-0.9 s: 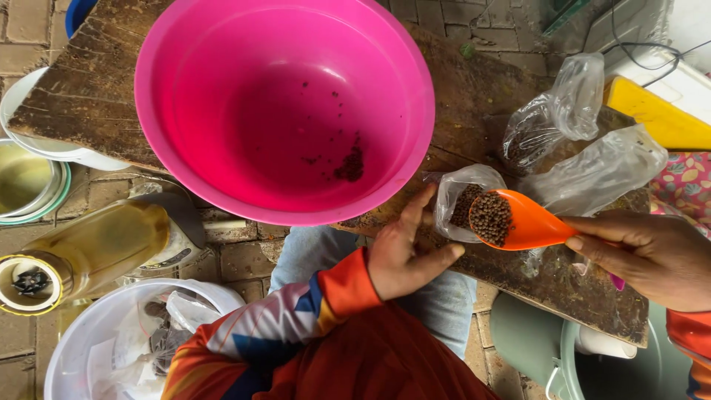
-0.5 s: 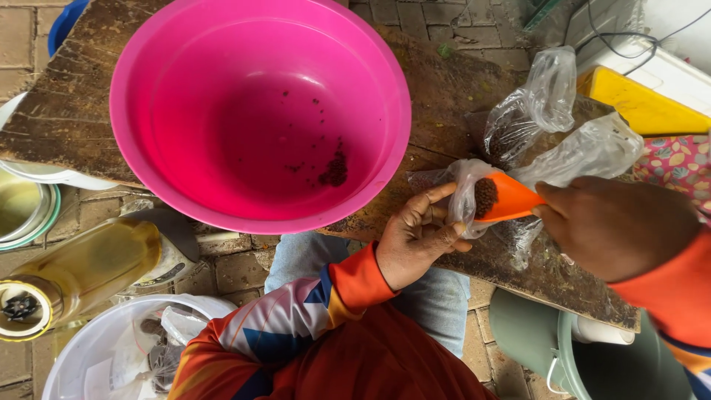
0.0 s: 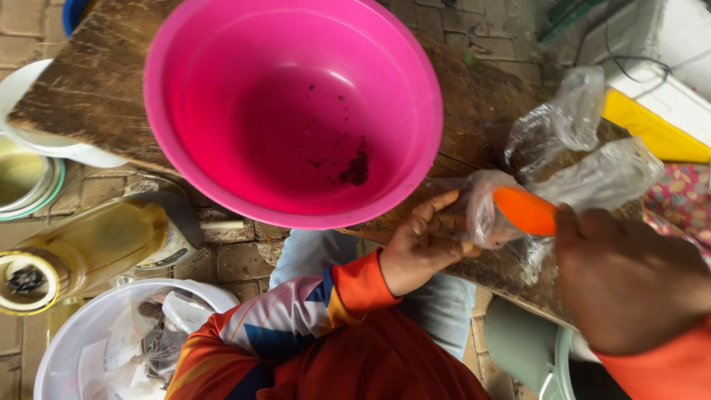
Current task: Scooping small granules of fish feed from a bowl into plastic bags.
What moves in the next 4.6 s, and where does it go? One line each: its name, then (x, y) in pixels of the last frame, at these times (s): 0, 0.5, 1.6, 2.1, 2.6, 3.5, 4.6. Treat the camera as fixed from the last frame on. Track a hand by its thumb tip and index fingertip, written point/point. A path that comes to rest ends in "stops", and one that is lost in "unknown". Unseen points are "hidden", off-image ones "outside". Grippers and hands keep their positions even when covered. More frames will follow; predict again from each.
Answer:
pink plastic basin: (293, 109) (293, 109) (375, 118) (376, 115) (378, 112) (389, 115) (372, 109)
orange plastic scoop: (527, 211) hidden (370, 152) (399, 150) (387, 185) (419, 160) (444, 127)
open clear plastic bag of fish feed: (484, 209) (465, 225) stops
left hand: (460, 246)/(453, 195) (200, 191)/(149, 157) (283, 230)/(258, 150) (285, 224)/(261, 153) (290, 224)/(262, 153) (297, 231)/(279, 153) (293, 197)/(272, 122)

